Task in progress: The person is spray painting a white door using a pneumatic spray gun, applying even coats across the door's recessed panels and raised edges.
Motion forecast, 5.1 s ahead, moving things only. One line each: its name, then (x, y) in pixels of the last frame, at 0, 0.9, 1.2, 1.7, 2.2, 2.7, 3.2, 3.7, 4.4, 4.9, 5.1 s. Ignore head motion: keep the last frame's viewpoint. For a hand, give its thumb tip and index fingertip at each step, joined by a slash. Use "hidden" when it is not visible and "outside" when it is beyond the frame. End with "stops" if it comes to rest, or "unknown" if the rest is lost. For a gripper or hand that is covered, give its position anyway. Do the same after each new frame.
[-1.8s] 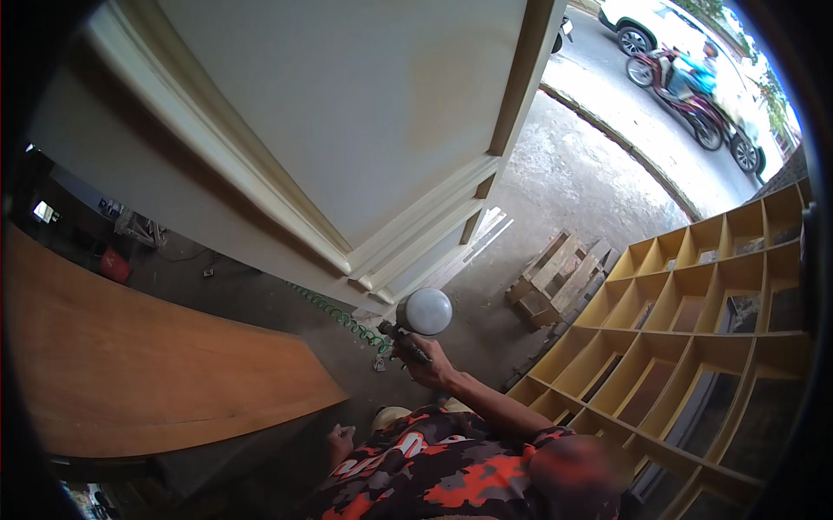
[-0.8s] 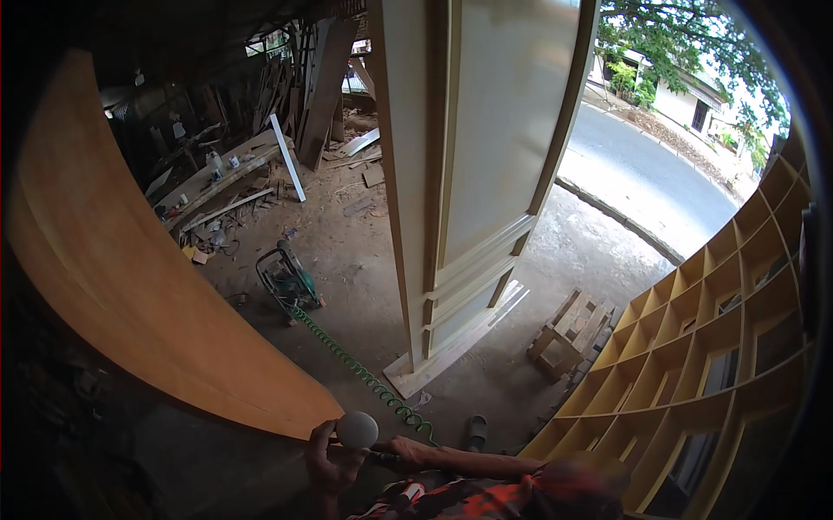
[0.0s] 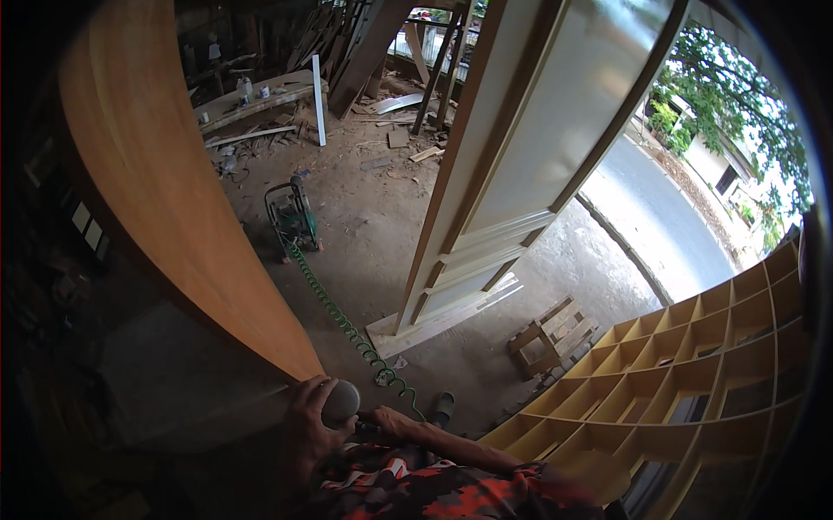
metal spray gun with cup: (354, 419) (360, 420) (362, 413) (358, 418) (352, 418) (345, 408) (343, 409) (354, 411) (352, 411) (340, 393) (338, 388)
round gray cup lid: (338, 402) (335, 401) (299, 385) (322, 400) (336, 399) (340, 387) (336, 385) (343, 384) (343, 386) (336, 369) (340, 364)
green coiled air hose: (351, 334) (351, 335) (350, 340) (352, 336) (370, 336) (375, 344) (367, 339) (367, 344) (362, 340) stops
left hand: (351, 418)/(332, 382) (346, 418)/(328, 377) (309, 408)/(279, 366) (336, 416)/(316, 373) (343, 416)/(337, 376) (346, 412)/(338, 373) (348, 409)/(331, 369) (355, 405)/(337, 365) (359, 405)/(327, 363) (342, 405)/(304, 351) (322, 395)/(294, 347)
right hand: (365, 437)/(353, 421) (364, 436)/(357, 421) (363, 432)/(355, 420) (363, 431)/(354, 420) (359, 430)/(353, 420) (361, 428)/(351, 418) (357, 429)/(344, 417) (362, 425)/(350, 417) (356, 423)/(345, 410) (357, 417)/(343, 401) (356, 419)/(346, 400)

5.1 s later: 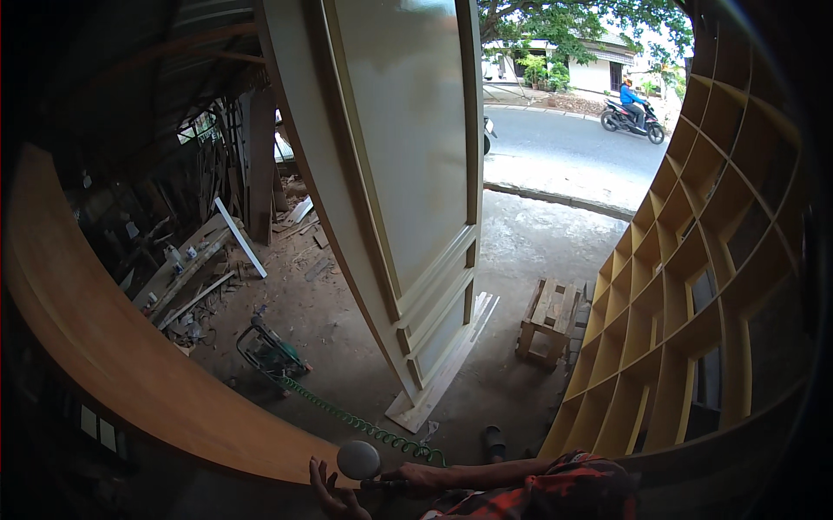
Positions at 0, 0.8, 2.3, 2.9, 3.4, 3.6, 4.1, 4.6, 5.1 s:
metal spray gun with cup: (368, 477) (380, 459) (429, 386) (403, 394) (417, 382) (420, 373) (467, 327) (524, 280) (563, 231)
round gray cup lid: (358, 458) (369, 436) (423, 361) (393, 369) (412, 356) (413, 346) (472, 300) (549, 241) (587, 195)
green coiled air hose: (362, 425) (365, 418) (400, 395) (373, 377) (390, 387) (396, 386) (431, 376) (418, 368) (429, 363)
left hand: (346, 489)/(308, 462) (336, 473)/(326, 463) (461, 417)/(464, 428) (435, 421)/(439, 434) (445, 416)/(447, 430) (454, 406)/(455, 422) (497, 380)/(489, 373) (507, 399)/(490, 379) (481, 403)/(475, 398)
right hand: (397, 495)/(381, 484) (396, 478)/(384, 468) (465, 407)/(452, 396) (556, 428)/(564, 427) (548, 420)/(555, 421) (519, 390)/(524, 390) (479, 361)/(474, 345) (513, 322)/(508, 312) (550, 272)/(542, 262)

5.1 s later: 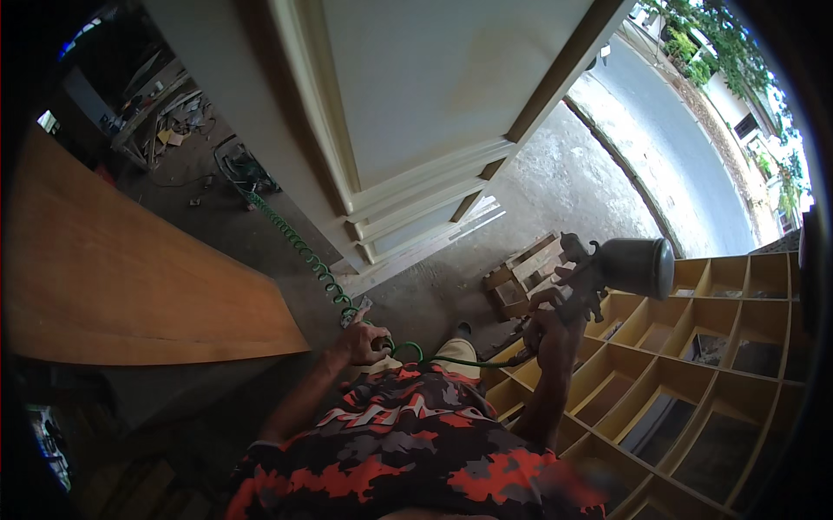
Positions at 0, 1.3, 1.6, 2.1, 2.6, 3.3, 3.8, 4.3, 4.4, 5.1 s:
metal spray gun with cup: (599, 274) (648, 135) (648, 130) (667, 112) (689, 96) (709, 70) (712, 65) (711, 58) (713, 57) (722, 58)
round gray cup lid: (664, 268) (673, 126) (674, 119) (696, 100) (720, 87) (741, 75) (746, 78) hidden hidden hidden
green coiled air hose: (341, 299) (487, 282) (498, 283) (513, 298) (546, 303) (575, 291) (579, 290) (584, 283) (585, 283) (594, 277)
left hand: (386, 354)/(385, 344) (451, 342)/(440, 336) (461, 345)/(449, 346) (455, 340)/(440, 342) (467, 334)/(452, 337) (473, 323)/(460, 327) (475, 324)/(462, 325) (480, 318)/(467, 320) stops
right hand: (540, 309)/(543, 285) (639, 150)/(630, 149) (643, 147)/(632, 149) (660, 134)/(652, 134) (677, 113)/(666, 117) (696, 69)/(681, 70) (704, 74)/(686, 70) (702, 62)/(684, 56) (704, 66)/(686, 61) (717, 62)/(698, 57)

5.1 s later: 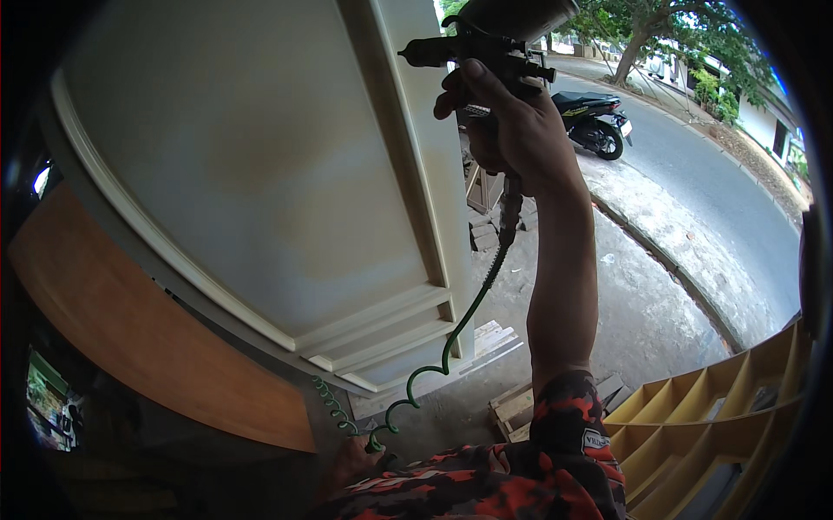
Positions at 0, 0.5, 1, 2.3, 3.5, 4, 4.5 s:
metal spray gun with cup: (489, 44) (518, 63) (465, 13) (460, 4) (452, 144) (408, 24) (427, 182)
round gray cup lid: hidden (567, 21) hidden hidden (526, 101) (510, 123) (492, 147)
green coiled air hose: (377, 437) (379, 436) (341, 396) (335, 389) (306, 419) (251, 406) (266, 423)
left hand: (384, 451)/(376, 450) (385, 451)/(378, 449) (359, 437)/(350, 443) (359, 427)/(354, 426) (320, 448)/(311, 446) (293, 442)/(288, 443) (289, 443)/(285, 441)
right hand: (468, 65)/(454, 92) (487, 78)/(477, 97) outside outside (409, 155)/(402, 169) (352, 25)/(344, 54) (401, 178)/(395, 205)

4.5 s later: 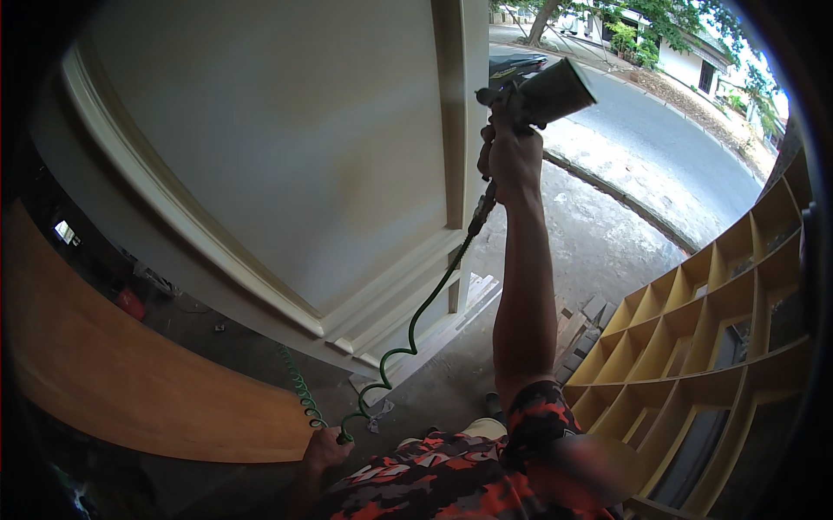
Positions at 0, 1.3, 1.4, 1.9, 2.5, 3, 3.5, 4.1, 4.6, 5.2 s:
metal spray gun with cup: (523, 104) (502, 166) (500, 184) (487, 245) (513, 140) outside hidden hidden (294, 33) (264, 211)
round gray cup lid: (582, 81) (550, 145) (546, 166) (521, 227) (567, 124) outside hidden hidden hidden (232, 144)
green coiled air hose: (358, 413) (355, 414) (357, 415) (355, 429) (363, 410) (369, 316) (306, 218) (251, 342) (298, 389) (344, 420)
left hand: (352, 442)/(345, 441) (348, 445)/(342, 443) (349, 448)/(342, 446) (349, 454)/(341, 451) (355, 445)/(347, 444) (342, 424)/(338, 433) (310, 399)/(307, 408) (318, 407)/(315, 416) (335, 427)/(330, 435) (360, 444)/(354, 441)
right hand: (498, 101)/(489, 125) (478, 168)/(473, 186) (476, 189)/(471, 205) (468, 243)/(463, 258) (487, 143)/(480, 160) outside unknown

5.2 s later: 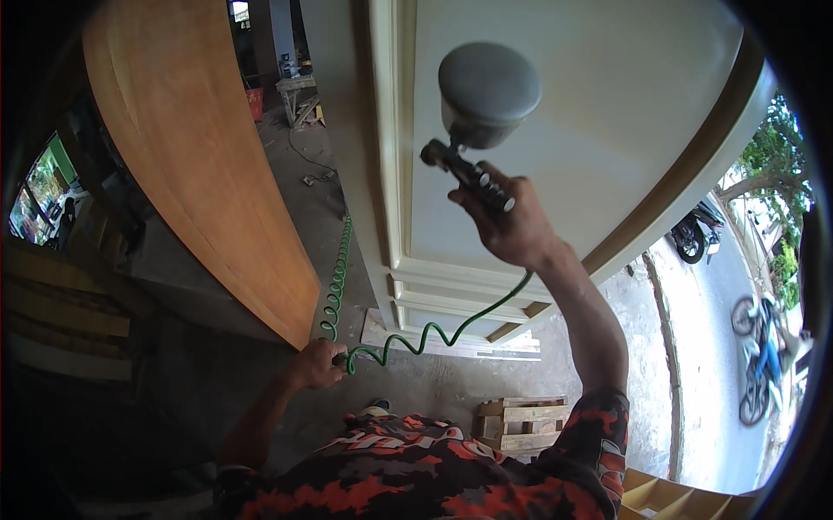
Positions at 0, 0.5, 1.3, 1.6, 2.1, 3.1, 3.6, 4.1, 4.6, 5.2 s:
metal spray gun with cup: (469, 153) (448, 200) (627, 56) outside (466, 172) (441, 42) (463, 2) (440, 241) (428, 315) (552, 373)
round gray cup lid: (489, 81) (453, 137) hidden hidden (500, 111) outside hidden (473, 196) (451, 290) (590, 382)
green coiled air hose: (362, 351) (365, 359) (368, 325) (368, 330) (365, 344) (346, 332) (315, 325) (334, 357) (341, 369) (349, 359)
left hand: (344, 372)/(342, 365) (351, 374)/(351, 363) (353, 343)/(345, 345) (356, 347)/(350, 347) (348, 365)/(347, 357) (350, 354)/(347, 346) (333, 348)/(332, 342) (336, 365)/(334, 362) (339, 370)/(335, 364) (341, 386)/(336, 383)
right hand: (457, 196)/(467, 187) (445, 242)/(451, 230) unknown

